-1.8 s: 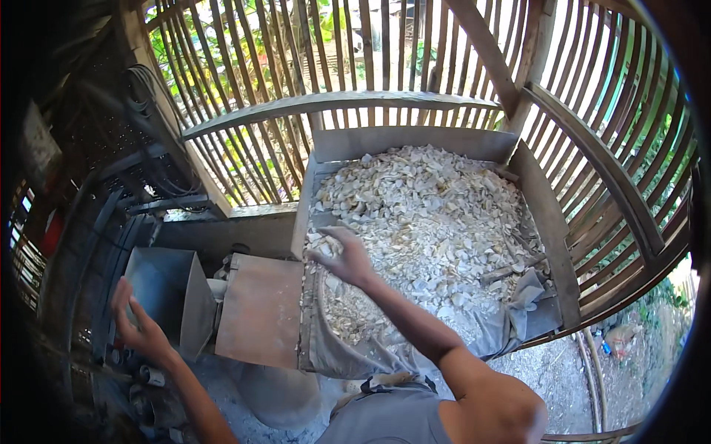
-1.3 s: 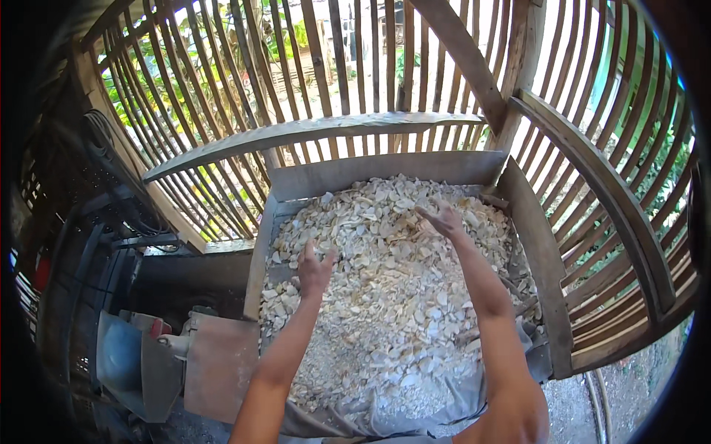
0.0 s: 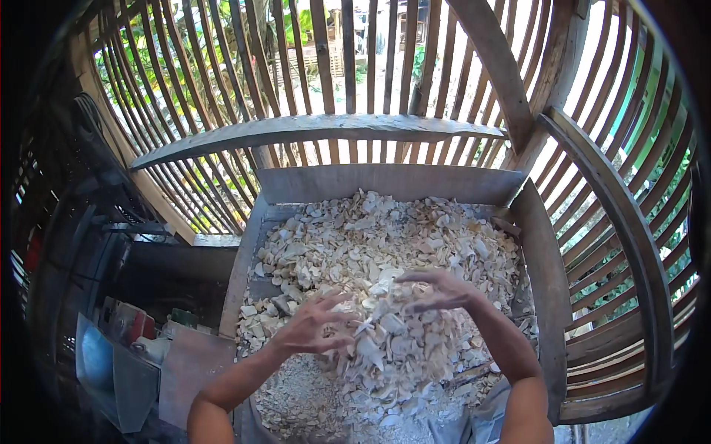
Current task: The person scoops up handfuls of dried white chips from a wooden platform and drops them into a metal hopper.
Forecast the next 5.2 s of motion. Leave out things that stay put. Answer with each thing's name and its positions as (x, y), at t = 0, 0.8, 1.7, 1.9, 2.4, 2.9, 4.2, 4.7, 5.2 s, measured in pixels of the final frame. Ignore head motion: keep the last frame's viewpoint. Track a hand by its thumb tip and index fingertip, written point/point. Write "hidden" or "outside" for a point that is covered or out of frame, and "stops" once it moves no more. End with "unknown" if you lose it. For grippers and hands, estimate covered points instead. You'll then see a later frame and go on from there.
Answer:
handful of dried white chips: hidden hidden hidden hidden hidden hidden hidden (352, 346) (335, 343)
left hand: (350, 339)/(352, 315) (333, 216)/(329, 207) (410, 234)/(404, 234) (427, 207)/(417, 195) (431, 241)/(431, 233) (367, 308)/(373, 291) (344, 384)/(305, 348) (327, 342)/(326, 330) (317, 346)/(318, 332)
right hand: (407, 308)/(400, 278) (345, 213)/(349, 198) (475, 238)/(480, 224) (461, 207)/(467, 201) (442, 245)/(437, 231) (462, 287)/(458, 262) (394, 398)/(425, 339) (341, 371)/(366, 322) (332, 361)/(353, 326)

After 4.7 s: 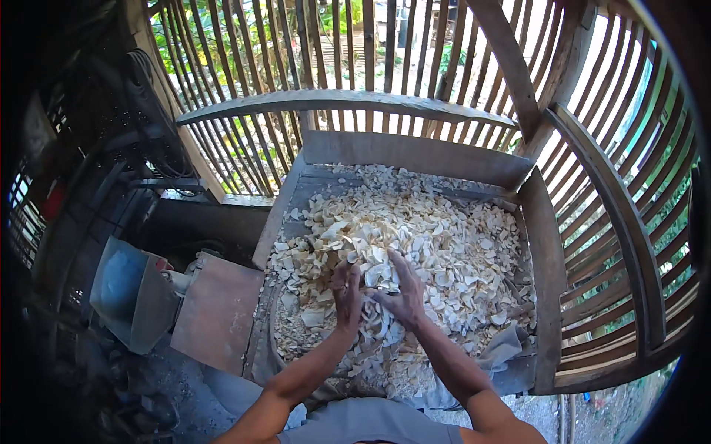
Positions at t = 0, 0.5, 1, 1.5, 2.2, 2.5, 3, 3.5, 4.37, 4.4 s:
handful of dried white chips: (375, 275) (364, 263) (309, 245) (101, 234) (117, 268) stops
left hand: (355, 270)/(354, 262) (350, 262)/(351, 254) (293, 249)/(298, 238) (84, 238)/(93, 225) (112, 271)/(111, 264) (115, 275)/(110, 267) (115, 277)/(113, 270) (117, 279)/(118, 273) stops
right hand: (364, 296)/(390, 253) (360, 278)/(380, 252) (314, 264)/(334, 236) (101, 244)/(111, 212) (124, 278)/(122, 256) (123, 278)/(125, 256) (118, 277)/(121, 257) (125, 277)/(118, 257) (125, 278)/(121, 263) (125, 278)/(121, 263)

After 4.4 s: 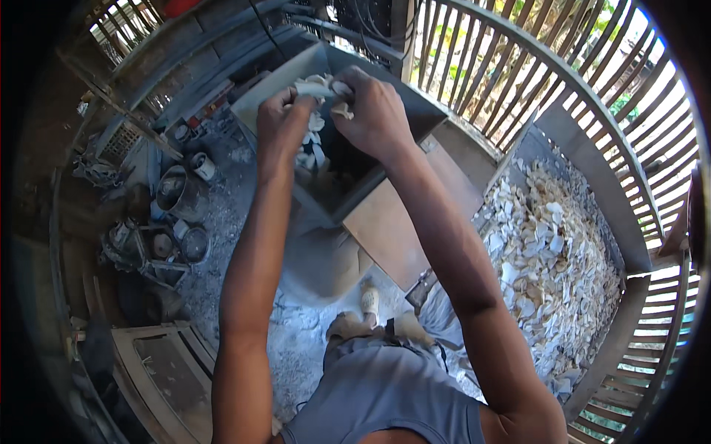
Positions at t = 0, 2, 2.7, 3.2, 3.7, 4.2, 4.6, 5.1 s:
handful of dried white chips: hidden hidden (553, 299) (568, 281) (574, 269) (585, 198) (387, 25) (324, 85)
left hand: (312, 98)/(312, 99) (497, 305)/(506, 266) (553, 290)/(555, 263) (570, 279)/(570, 260) (575, 271)/(575, 249) (579, 214)/(569, 176) (379, 24)/(349, 8) (314, 99)/(303, 85)
right hand: (336, 111)/(341, 88) (539, 308)/(564, 297) (532, 305)/(569, 302) (568, 288)/(572, 281) (576, 280)/(576, 268) (590, 228)/(587, 199) (402, 35)/(408, 16) (325, 101)/(336, 77)

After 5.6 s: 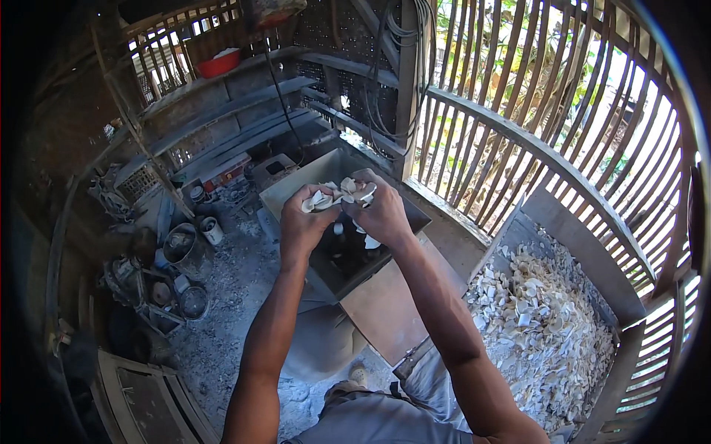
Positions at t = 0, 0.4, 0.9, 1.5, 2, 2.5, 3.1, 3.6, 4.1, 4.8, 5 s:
handful of dried white chips: (339, 196) (343, 196) (337, 199) (335, 198) (338, 215) hidden hidden hidden hidden hidden hidden
handful of dried white chips: hidden hidden hidden hidden hidden hidden hidden (557, 319) (560, 311) (566, 305) (558, 277)
left hand: (338, 206)/(330, 196) (340, 195)/(332, 190) (330, 206)/(326, 187) (327, 201)/(328, 190) (322, 209)/(332, 195) (303, 202)/(312, 193) (517, 309)/(511, 292) (550, 317)/(546, 301) (550, 317)/(546, 305) (564, 307)/(561, 288) (557, 280)/(553, 258)
right hand: (345, 206)/(354, 181) (348, 204)/(359, 181) (345, 203)/(356, 181) (352, 207)/(355, 184) (348, 208)/(353, 196) (364, 205)/(372, 190) (549, 360)/(572, 360) (544, 338)/(563, 323) (555, 326)/(562, 316) (566, 314)/(574, 302) (561, 287)/(568, 271)

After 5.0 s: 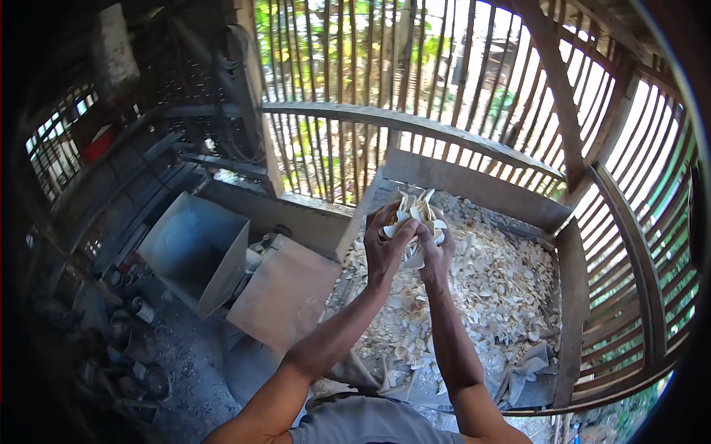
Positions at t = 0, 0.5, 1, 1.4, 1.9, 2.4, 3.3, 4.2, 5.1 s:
handful of dried white chips: (412, 220) (185, 192) (185, 222) (187, 224) (185, 225) (182, 231) (190, 231) hidden hidden
left hand: (409, 223)/(398, 205) (175, 190)/(169, 185) (178, 227)/(178, 219) (179, 228)/(179, 224) (173, 221)/(178, 227) (178, 231)/(178, 231) (185, 238)/(182, 234) (197, 247)/(191, 242) (396, 303)/(387, 283)
right hand: (419, 227)/(427, 210) (186, 192)/(194, 172) (186, 229)/(191, 207) (186, 233)/(197, 210) (179, 230)/(196, 208) (186, 231)/(189, 207) (195, 227)/(190, 207) (188, 233)/(193, 213) (436, 349)/(478, 339)

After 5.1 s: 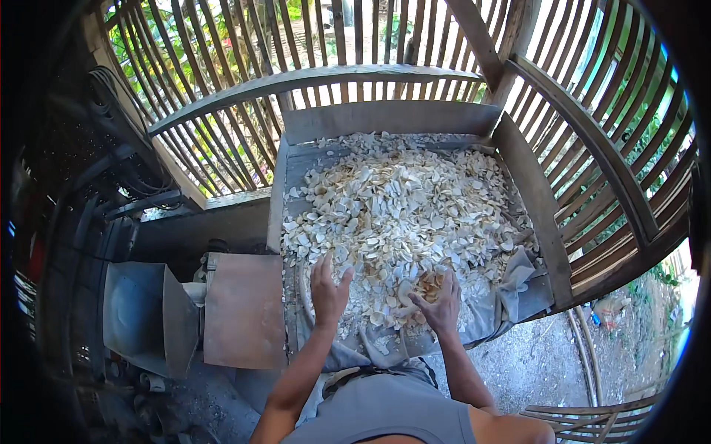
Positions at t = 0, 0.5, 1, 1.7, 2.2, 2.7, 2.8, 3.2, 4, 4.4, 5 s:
handful of dried white chips: hidden hidden hidden hidden hidden (386, 232) (387, 226) (381, 208) (231, 190) (118, 283) (119, 297)
left hand: (346, 271)/(328, 255) (372, 244)/(356, 231) (373, 230)/(368, 222) (377, 222)/(373, 216) (375, 252)/(356, 233) (369, 223)/(365, 214) (371, 220)/(368, 213) (378, 214)/(371, 207) (212, 202)/(205, 194) (107, 291)/(109, 290) (124, 312)/(117, 300)
right hand: (409, 297)/(447, 270) (384, 265)/(416, 228) (380, 251)/(398, 222) (386, 234)/(391, 210) (397, 294)/(416, 240) (375, 254)/(395, 213) (378, 243)/(394, 210) (388, 224)/(393, 216) (237, 203)/(239, 185) (121, 292)/(116, 270) (125, 305)/(119, 283)

